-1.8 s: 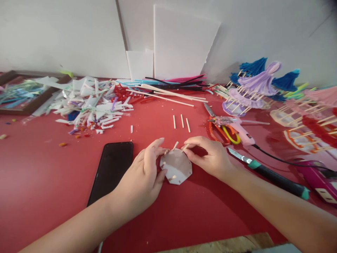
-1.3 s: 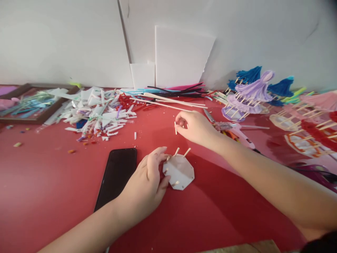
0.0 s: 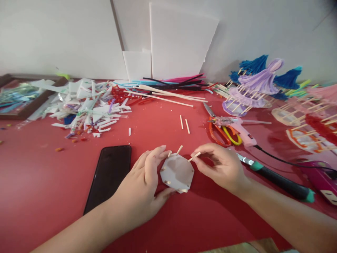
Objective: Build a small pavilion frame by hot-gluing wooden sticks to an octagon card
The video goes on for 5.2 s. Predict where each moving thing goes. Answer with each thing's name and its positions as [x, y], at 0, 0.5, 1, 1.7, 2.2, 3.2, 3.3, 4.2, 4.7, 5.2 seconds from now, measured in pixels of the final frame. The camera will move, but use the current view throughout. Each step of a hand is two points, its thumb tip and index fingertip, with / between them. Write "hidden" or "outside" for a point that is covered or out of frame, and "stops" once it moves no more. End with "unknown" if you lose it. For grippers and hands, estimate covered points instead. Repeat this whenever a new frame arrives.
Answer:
short wooden stick: [180, 150] [180, 150] [180, 150] [179, 149] [171, 149] [168, 148] stops
short wooden stick: [194, 157] [194, 158] [193, 158] [193, 157] [186, 153] [183, 150] stops
short wooden stick: [182, 122] [182, 122] [182, 122] [182, 122] [177, 118] [191, 154] stops
short wooden stick: [187, 126] [187, 126] [187, 126] [187, 126] [187, 126] [187, 126] [187, 126] [187, 126] [187, 126] [202, 124]
right hand: [195, 159]/[194, 154] [195, 160]/[194, 156] [194, 159]/[193, 158] [197, 158]/[193, 151] [181, 119]/[176, 117] [194, 154]/[193, 151] [194, 156]/[192, 153] [193, 158]/[191, 157] [197, 159]/[190, 154] [205, 138]/[197, 134]

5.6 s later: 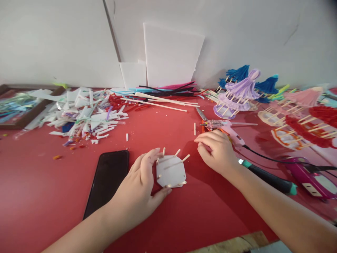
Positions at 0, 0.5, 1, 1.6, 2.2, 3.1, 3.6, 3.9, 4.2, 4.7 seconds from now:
white octagon card: [171, 171] [171, 171] [171, 171] [171, 171] [171, 170] [171, 170] [169, 169] [169, 168] [169, 167] [172, 143]
short wooden stick: [186, 158] [186, 158] [186, 157] [186, 156] [186, 156] [185, 156] [184, 152] [185, 151] [185, 151] hidden
short wooden stick: [195, 129] [186, 143] [201, 148] [190, 169] [189, 172] [189, 172] [188, 169] [188, 169] [187, 167] hidden
left hand: [166, 183]/[162, 153] [166, 184]/[162, 154] [164, 184]/[161, 153] [165, 184]/[163, 154] [166, 184]/[163, 153] [167, 184]/[161, 152] [166, 193]/[152, 143] [164, 185]/[158, 150] [163, 181]/[156, 146] [155, 139]/[160, 144]
right hand: [199, 142]/[193, 140] [197, 146]/[193, 147] [200, 149]/[197, 151] [190, 171]/[186, 173] [190, 174]/[185, 175] [188, 178]/[183, 172] [188, 174]/[182, 171] [187, 172]/[182, 172] [187, 173]/[183, 172] [200, 142]/[193, 131]

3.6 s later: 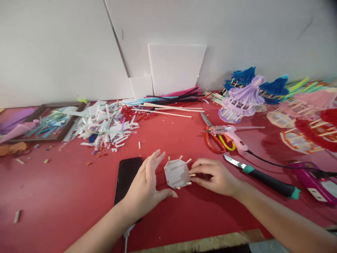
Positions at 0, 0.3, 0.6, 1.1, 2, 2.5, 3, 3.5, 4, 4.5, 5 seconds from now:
white octagon card: [177, 174] [177, 173] [177, 173] [178, 155] [176, 138] [177, 138] [175, 138] [187, 152] [176, 157] [184, 162] [182, 159]
left hand: [175, 194]/[162, 154] [173, 187]/[167, 159] [172, 184]/[165, 156] [164, 157]/[169, 155] [148, 156]/[148, 158] [149, 153]/[147, 153] [149, 157]/[147, 156] [179, 186]/[163, 154] [177, 180]/[157, 148] [176, 175]/[162, 150] [171, 170]/[175, 168]
right hand: [193, 179]/[188, 176] [192, 177]/[188, 176] [192, 178]/[189, 176] [201, 154]/[195, 145] [187, 132]/[189, 137] [179, 142]/[182, 120] [168, 151]/[171, 122] [200, 130]/[175, 142] [188, 143]/[174, 147] [203, 150]/[200, 154] [194, 169]/[191, 169]

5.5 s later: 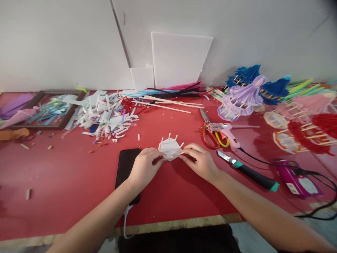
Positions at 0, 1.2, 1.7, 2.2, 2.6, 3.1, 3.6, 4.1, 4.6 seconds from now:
white octagon card: [170, 149] [171, 147] [170, 150] [170, 151] [172, 150] [171, 150] [171, 151] [170, 150] [162, 143]
left hand: [163, 159]/[165, 158] [162, 155]/[160, 147] [161, 156]/[158, 157] [159, 156]/[153, 161] [158, 155]/[159, 157] [160, 150]/[159, 137] [159, 151]/[162, 147] [158, 150]/[161, 148] [156, 144]/[153, 142]
right hand: [182, 157]/[180, 155] [184, 158]/[181, 157] [180, 160]/[176, 159] [179, 159]/[179, 162] [195, 147]/[190, 146] [182, 144]/[178, 144] [193, 130]/[183, 127] [154, 107]/[154, 103] [157, 105]/[156, 99]

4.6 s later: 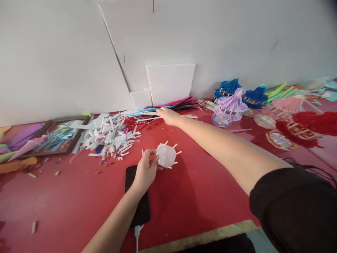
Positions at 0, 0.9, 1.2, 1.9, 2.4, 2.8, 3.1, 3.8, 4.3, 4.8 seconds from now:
white octagon card: [166, 155] [163, 150] [163, 150] [164, 149] [166, 151] [165, 152] [168, 154] [172, 157] stops
cream pipe cleaner: hidden [155, 107] [196, 138] [211, 189] [212, 189] [218, 189] [219, 189] [217, 193] [218, 193] [223, 190]
left hand: [161, 156]/[158, 155] [164, 159]/[158, 147] [165, 157]/[157, 146] [166, 157]/[164, 157] [168, 159]/[168, 159] [168, 158]/[167, 159] [172, 163]/[170, 161] [176, 167]/[174, 162] [178, 169]/[177, 165] [177, 168]/[175, 164]
right hand: [157, 120]/[156, 115] [170, 112]/[165, 111] [188, 131]/[181, 121] [204, 188]/[194, 188] [195, 178]/[188, 179] [194, 174]/[190, 178] [186, 175]/[184, 173] [186, 172]/[181, 172] [186, 172]/[182, 173] [187, 170]/[191, 174]

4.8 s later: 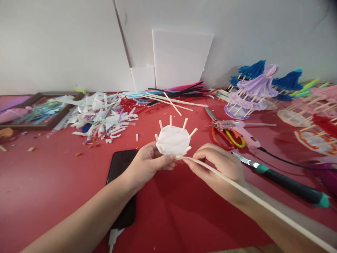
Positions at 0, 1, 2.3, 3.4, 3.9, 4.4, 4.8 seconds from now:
white octagon card: [173, 141] [160, 132] [170, 137] [173, 138] [173, 140] [175, 142] [171, 137]
cream pipe cleaner: [247, 193] [182, 201] [204, 208] [209, 203] [208, 203] [210, 203] [212, 201]
left hand: [176, 155]/[174, 152] [167, 150]/[159, 139] [175, 157]/[170, 148] [178, 158]/[171, 152] [178, 160]/[173, 151] [179, 162]/[174, 151] [177, 157]/[171, 145]
right hand: [190, 160]/[196, 165] [201, 171]/[188, 173] [177, 184]/[170, 199] [184, 169]/[184, 181] [181, 169]/[187, 180] [181, 167]/[188, 180] [183, 174]/[185, 177]

